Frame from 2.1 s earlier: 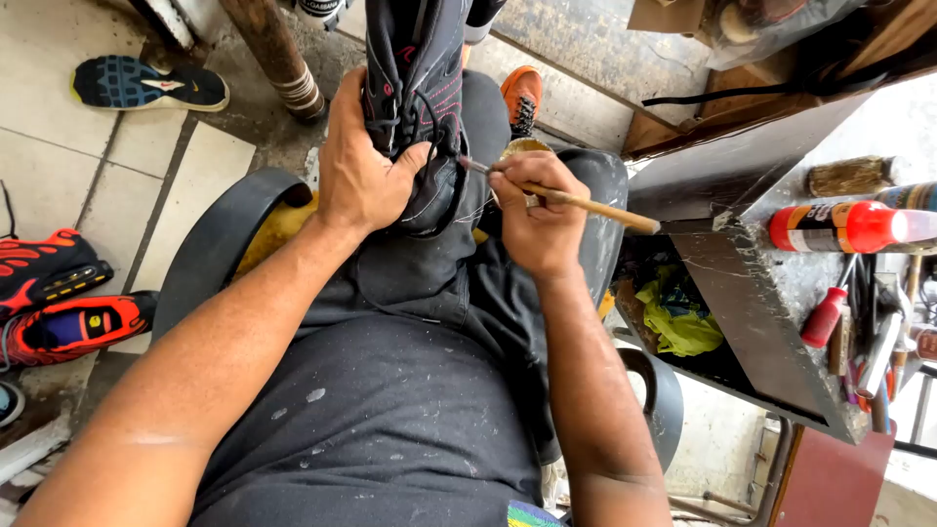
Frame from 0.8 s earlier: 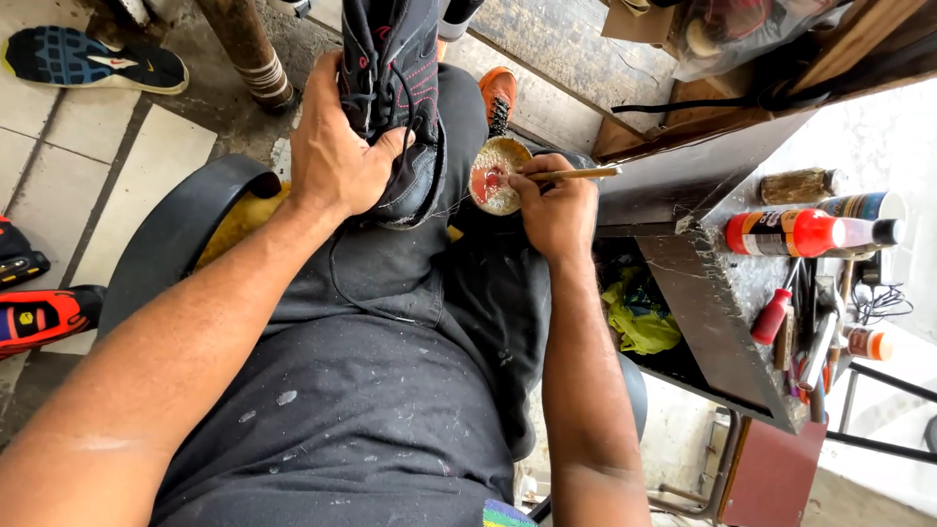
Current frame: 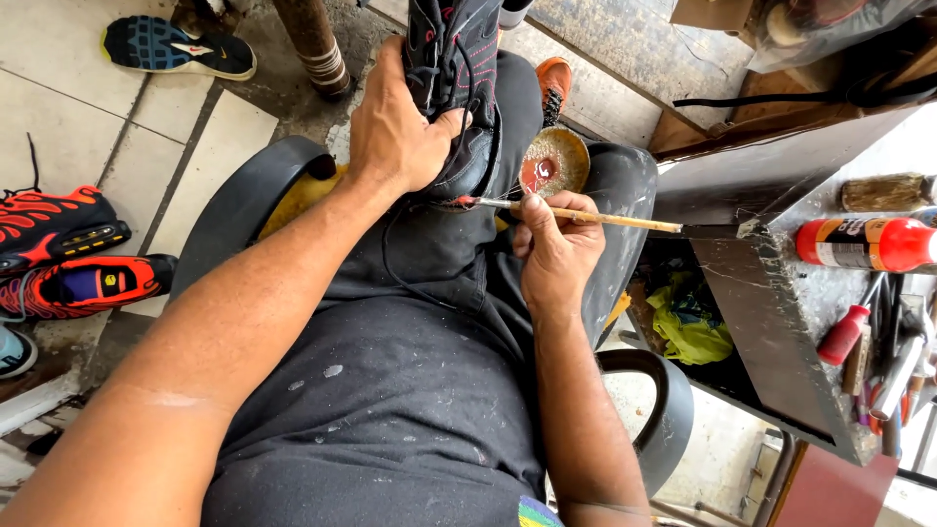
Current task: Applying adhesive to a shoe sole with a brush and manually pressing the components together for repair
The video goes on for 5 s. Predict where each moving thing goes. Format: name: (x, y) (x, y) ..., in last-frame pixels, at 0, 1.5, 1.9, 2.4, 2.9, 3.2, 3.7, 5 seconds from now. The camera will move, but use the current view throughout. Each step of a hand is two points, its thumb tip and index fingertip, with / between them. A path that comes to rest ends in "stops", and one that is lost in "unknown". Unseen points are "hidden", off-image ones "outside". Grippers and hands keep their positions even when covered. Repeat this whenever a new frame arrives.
black sneaker with pink stripes: (457, 81) (459, 95) (456, 93) (450, 80) (456, 75) (456, 65) (452, 64) (450, 55)
wooden-handled glue brush: (571, 214) (545, 252) (548, 276) (537, 246) (553, 220) (549, 215) (684, 191) (588, 161)
left hand: (461, 115)/(407, 47) (468, 122)/(399, 42) (465, 120)/(396, 42) (462, 118)/(401, 41) (463, 109)/(407, 53) (459, 103)/(403, 59) (459, 102)/(394, 54) (463, 101)/(399, 65)
right hand: (535, 197)/(549, 213) (479, 226)/(488, 237) (502, 229)/(498, 248) (511, 196)/(499, 211) (505, 183)/(494, 197) (479, 189)/(486, 198) (621, 194)/(624, 183) (542, 146)/(556, 162)

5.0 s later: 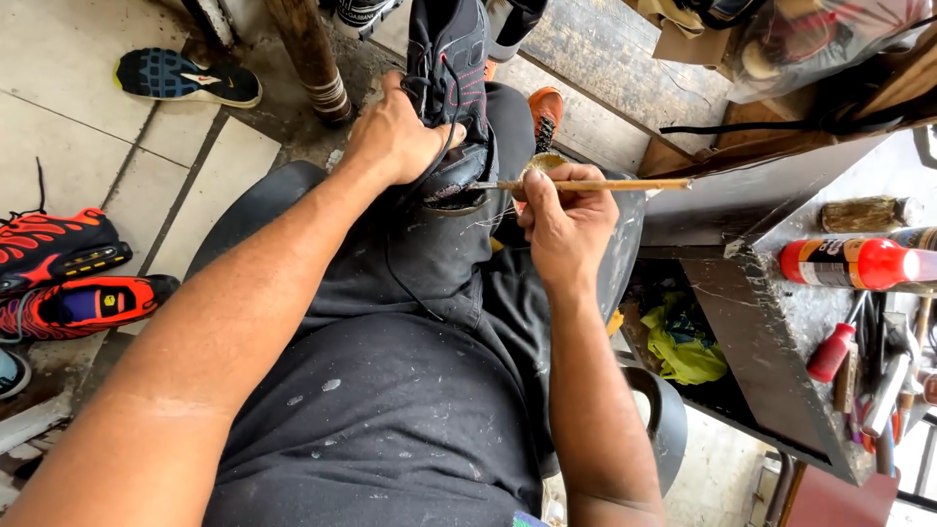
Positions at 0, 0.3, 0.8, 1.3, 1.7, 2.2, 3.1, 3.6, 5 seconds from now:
black sneaker with pink stripes: (449, 88) (449, 89) (451, 91) (452, 98) (452, 107) (454, 100) (456, 107) (452, 108) (508, 122)
wooden-handled glue brush: (578, 184) (569, 192) (587, 196) (553, 229) (570, 228) (536, 251) (571, 231) (595, 235) (608, 282)
left hand: (461, 129)/(401, 96) (462, 129)/(399, 93) (462, 130)/(403, 91) (462, 138)/(397, 83) (463, 139)/(398, 79) (463, 141)/(396, 74) (463, 148)/(404, 74) (463, 148)/(406, 80) (510, 166)/(462, 92)
right hand: (535, 171)/(548, 186) (532, 177)/(544, 188) (551, 180)/(560, 193) (494, 223)/(503, 228) (525, 222)/(537, 228) (519, 222)/(506, 231) (534, 218)/(532, 224) (550, 224)/(565, 233) (553, 281)/(593, 195)

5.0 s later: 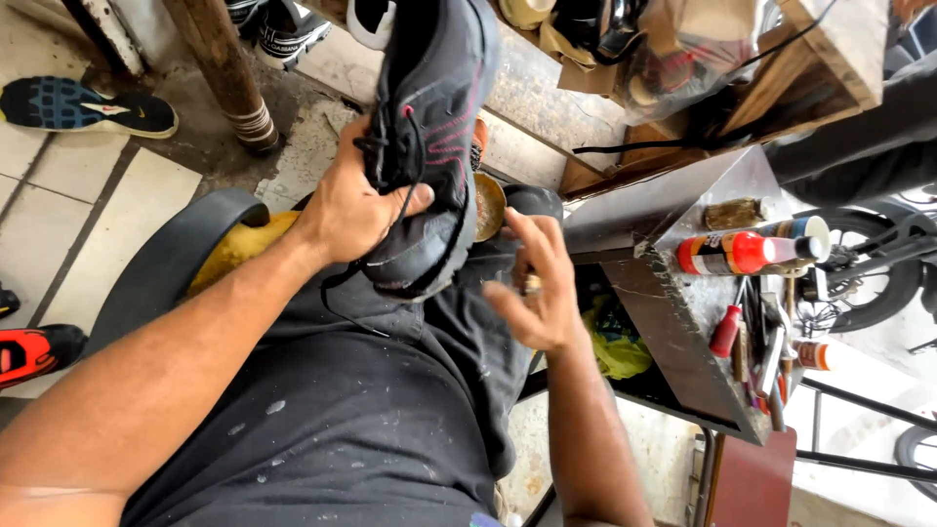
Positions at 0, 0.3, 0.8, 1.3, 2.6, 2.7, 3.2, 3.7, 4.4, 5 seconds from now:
black sneaker with pink stripes: (432, 146) (457, 170) (430, 141) (450, 187) (448, 320) (448, 321) (451, 310) (457, 307) (442, 326) (432, 331)
wooden-handled glue brush: (530, 281) (502, 291) (452, 382) (626, 307) (623, 373) (620, 366) (609, 370) (625, 331) (594, 344) (520, 363)
left hand: (436, 185)/(388, 120) (458, 209)/(415, 145) (432, 157)/(379, 116) (436, 354)/(430, 305) (527, 291)/(532, 252) (532, 288)/(536, 247) (521, 267)/(521, 221) (509, 247)/(506, 190) (464, 251)/(469, 194) (460, 267)/(456, 210)
right hand: (483, 285)/(510, 207) (481, 289)/(494, 207) (422, 348)/(422, 304) (537, 255)/(639, 233) (553, 294)/(630, 289) (541, 281)/(617, 272) (530, 288)/(589, 304) (530, 241)/(635, 223) (495, 281)/(606, 221) (495, 275)/(532, 258)

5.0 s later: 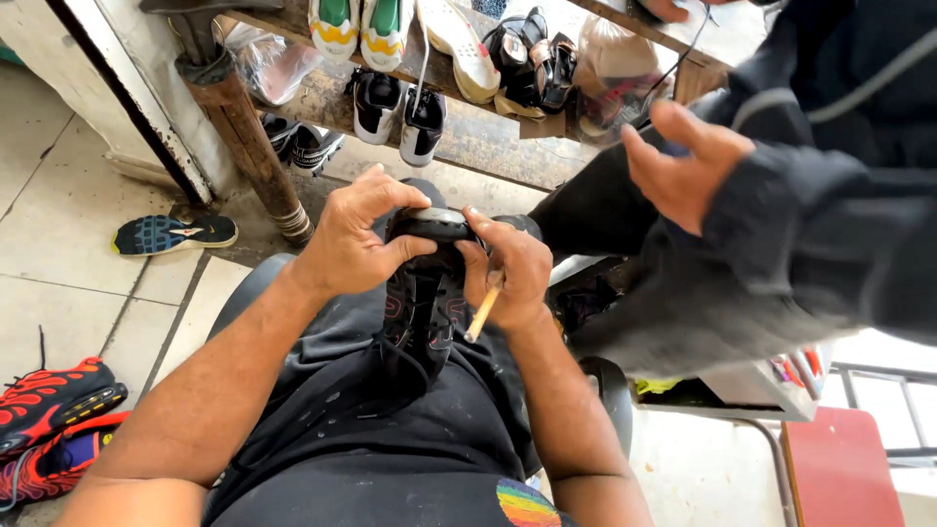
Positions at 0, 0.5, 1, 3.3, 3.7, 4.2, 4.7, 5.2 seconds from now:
black sneaker with pink stripes: (425, 290) (430, 299) (452, 330) hidden hidden hidden hidden (484, 10)
wooden-handled glue brush: (488, 300) (573, 274) (603, 284) (709, 340) (733, 237) (763, 275) (706, 289) (696, 273)
small round glue bowl: hidden hidden hidden (517, 226) (505, 235) (660, 217) (686, 231) (681, 240)
red plastic bottle with label: (699, 239) (699, 239) (699, 239) (699, 239) (708, 237) (743, 274) stops
left hand: (437, 246)/(426, 208) (443, 252)/(441, 220) (553, 319)/(557, 288) unknown
right hand: (458, 243)/(478, 225) (530, 245)/(510, 235) (560, 289)/(553, 296) (689, 319)/(703, 318) (688, 226)/(761, 228) (717, 255)/(779, 270) (692, 304)/(708, 288) (686, 291)/(700, 279)

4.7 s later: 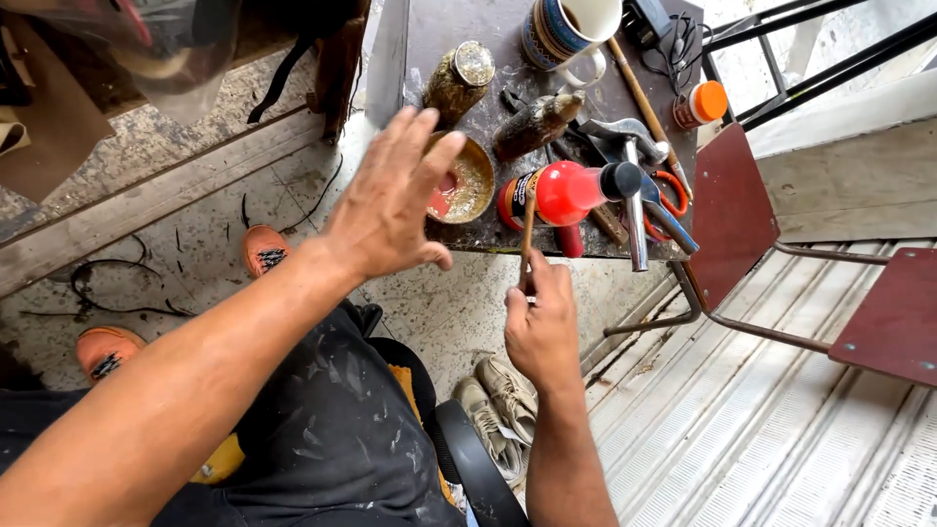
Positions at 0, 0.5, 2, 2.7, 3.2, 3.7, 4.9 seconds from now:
black sneaker with pink stripes: hidden outside (318, 321) (320, 353) (295, 375) (281, 366) (289, 417)
wooden-handled glue brush: (527, 249) (504, 223) (372, 402) outside (360, 523) (307, 393) hidden
left hand: (459, 269)/(460, 138) (223, 349)/(173, 281) outside outside outside outside outside
right hand: (518, 289)/(528, 245) (505, 262)/(513, 233) (357, 469)/(304, 377) outside outside (276, 437)/(266, 426) (536, 325)/(521, 305)

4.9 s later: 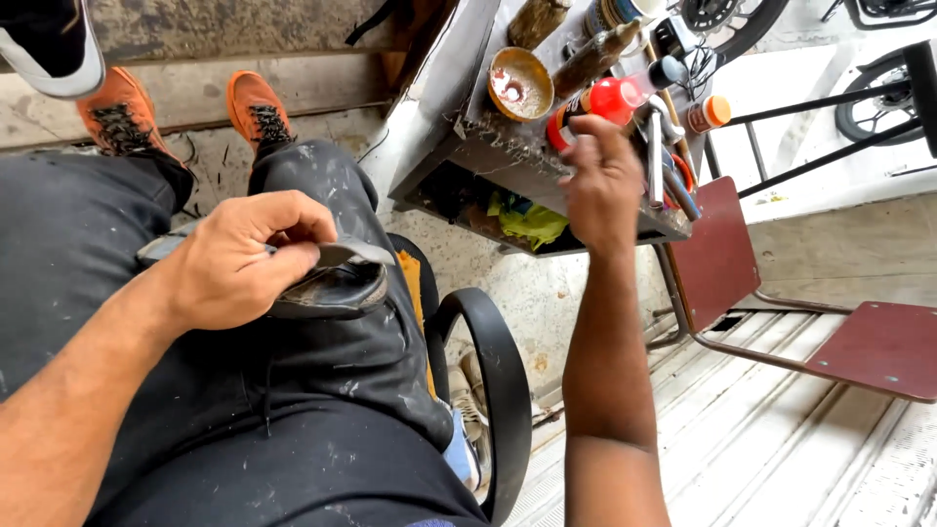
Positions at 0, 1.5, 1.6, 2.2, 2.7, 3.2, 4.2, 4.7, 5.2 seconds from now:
black sneaker with pink stripes: (300, 278) outside outside outside outside outside outside outside outside
wooden-handled glue brush: hidden (218, 246) (219, 246) (246, 239) (244, 246) (253, 232) (273, 200) (334, 210) (253, 277)
small round glue bowl: (520, 83) (147, 245) (154, 244) (174, 226) (169, 236) (116, 247) stops
right hand: (581, 137)/(569, 127) (239, 231)/(237, 220) (241, 238)/(243, 220) (251, 235)/(246, 220) (245, 236)/(241, 222) (222, 180)/(225, 167) (229, 212)/(230, 210) (330, 217)/(318, 205) (197, 285)/(197, 297)

